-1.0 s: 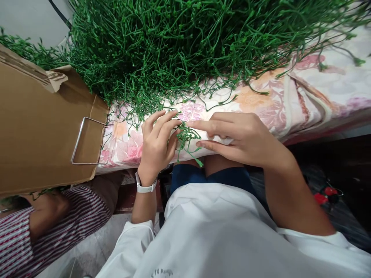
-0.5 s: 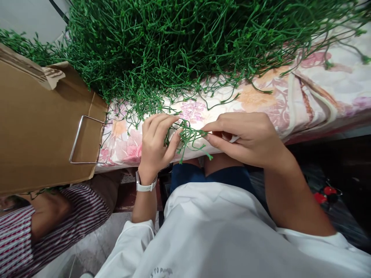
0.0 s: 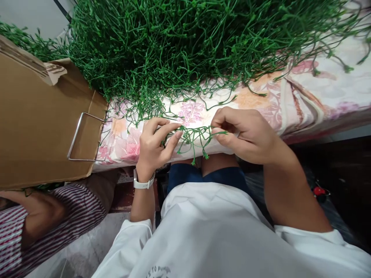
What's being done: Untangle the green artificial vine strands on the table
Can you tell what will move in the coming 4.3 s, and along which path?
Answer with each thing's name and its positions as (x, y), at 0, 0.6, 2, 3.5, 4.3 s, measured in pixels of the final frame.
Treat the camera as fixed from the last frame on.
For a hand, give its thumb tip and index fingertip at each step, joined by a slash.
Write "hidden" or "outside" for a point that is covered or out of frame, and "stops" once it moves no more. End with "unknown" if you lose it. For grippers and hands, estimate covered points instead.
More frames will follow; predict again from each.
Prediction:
small bunch of green vine strands: (193, 137) (174, 127) (185, 133) (177, 130) (186, 130)
left hand: (179, 132)/(180, 128) (164, 124)/(164, 128) (178, 132)/(179, 129) (166, 122)/(167, 128) (167, 129)/(173, 130)
right hand: (214, 133)/(221, 137) (301, 61)/(291, 68) (192, 132)/(187, 130) (208, 122)/(217, 132) (233, 112)/(243, 125)

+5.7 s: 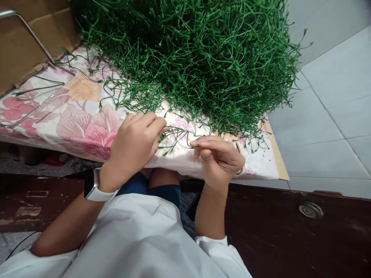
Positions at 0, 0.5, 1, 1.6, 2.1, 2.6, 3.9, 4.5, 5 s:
small bunch of green vine strands: (174, 137) (182, 146) (172, 134) (172, 141) (176, 143) (176, 145) (170, 137) (180, 144) (168, 137)
left hand: (163, 129)/(162, 132) (161, 135)/(167, 140) (156, 130)/(161, 134) (159, 131)/(161, 134) (160, 132)/(164, 137) (160, 134)/(164, 140) (153, 134)/(162, 137) (158, 136)/(164, 141) (152, 131)/(159, 135)
right hand: (199, 149)/(198, 146) (226, 146)/(231, 142) (239, 133)/(242, 128) (180, 150)/(183, 146) (197, 150)/(205, 138) (199, 146)/(194, 149) (193, 144)/(191, 134) (205, 149)/(205, 149) (229, 141)/(236, 125)

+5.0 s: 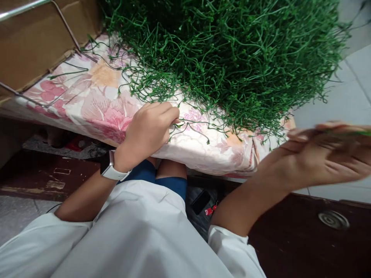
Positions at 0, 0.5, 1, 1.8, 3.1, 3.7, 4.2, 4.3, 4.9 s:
small bunch of green vine strands: (182, 125) (185, 124) (185, 124) (179, 114) (185, 136) (189, 139) (182, 130) (192, 131) (199, 125)
left hand: (167, 117)/(173, 123) (171, 118)/(174, 123) (171, 118)/(174, 123) (182, 121)/(185, 101) (193, 130)/(189, 128) (179, 125)/(192, 133) (172, 119)/(186, 122) (181, 117)/(194, 117) (183, 125)/(190, 118)
right hand: (249, 131)/(259, 114) (215, 130)/(227, 105) (196, 137)/(199, 131) (237, 136)/(246, 121) (215, 137)/(208, 141) (227, 131)/(216, 136) (269, 125)/(262, 127) (262, 121)/(255, 123) (224, 130)/(215, 139)

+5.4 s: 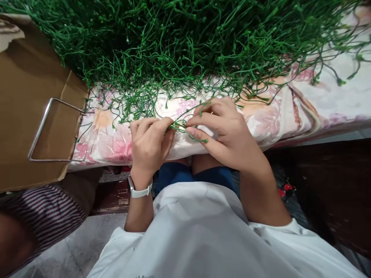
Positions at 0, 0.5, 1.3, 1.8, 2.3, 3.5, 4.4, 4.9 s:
small bunch of green vine strands: (181, 126) (183, 126) (189, 135) (182, 135) (185, 135) (165, 126) (173, 136) (176, 132)
left hand: (172, 130)/(176, 122) (177, 130)/(179, 118) (168, 131)/(176, 134) (163, 130)/(175, 125) (161, 133)/(174, 132) (148, 131)/(156, 127) (162, 130)/(167, 129) (164, 130)/(166, 138)
right hand: (189, 131)/(186, 129) (192, 132)/(190, 136) (211, 134)/(222, 143) (198, 139)/(201, 147) (206, 137)/(217, 147) (253, 92)/(254, 90) (177, 147)/(192, 155) (189, 150)/(204, 156)

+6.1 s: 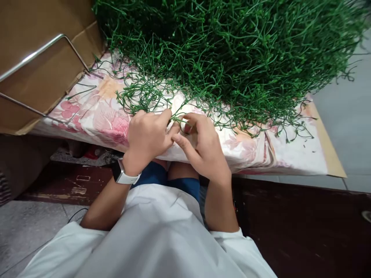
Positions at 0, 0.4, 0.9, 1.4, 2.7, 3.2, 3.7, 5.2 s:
small bunch of green vine strands: (177, 118) (184, 127) (188, 133) (178, 117) (184, 127) (201, 137) (195, 134) (188, 127)
left hand: (176, 121)/(168, 125) (177, 122)/(169, 122) (183, 126)/(171, 126) (180, 127)/(173, 118) (183, 138)/(188, 110) (192, 132)/(171, 140) (185, 128)/(164, 142) (182, 131)/(165, 137)
right hand: (175, 135)/(179, 120) (208, 135)/(213, 124) (240, 133)/(245, 135) (278, 119)/(275, 121) (192, 133)/(191, 140) (221, 136)/(212, 146) (250, 125)/(240, 139) (299, 116)/(248, 100)

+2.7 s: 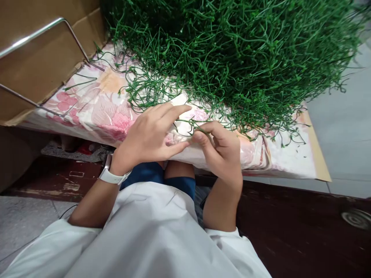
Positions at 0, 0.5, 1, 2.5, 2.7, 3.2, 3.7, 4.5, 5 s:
small bunch of green vine strands: (187, 127) (203, 138) (197, 135) (191, 127) (194, 131) (192, 148) (157, 168) (142, 158) (127, 163)
left hand: (185, 138)/(192, 110) (195, 133)/(172, 139) (188, 128)/(165, 141) (185, 131)/(167, 136) (189, 133)/(176, 130) (192, 151)/(176, 144) (182, 147)/(151, 155) (140, 97)/(120, 138) (117, 80)/(122, 131)
right hand: (195, 134)/(194, 140) (224, 138)/(213, 147) (252, 129)/(241, 142) (302, 122)/(252, 104) (280, 126)/(258, 109) (244, 127)/(239, 119) (192, 128)/(187, 135) (291, 108)/(297, 97) (179, 131)/(175, 126)

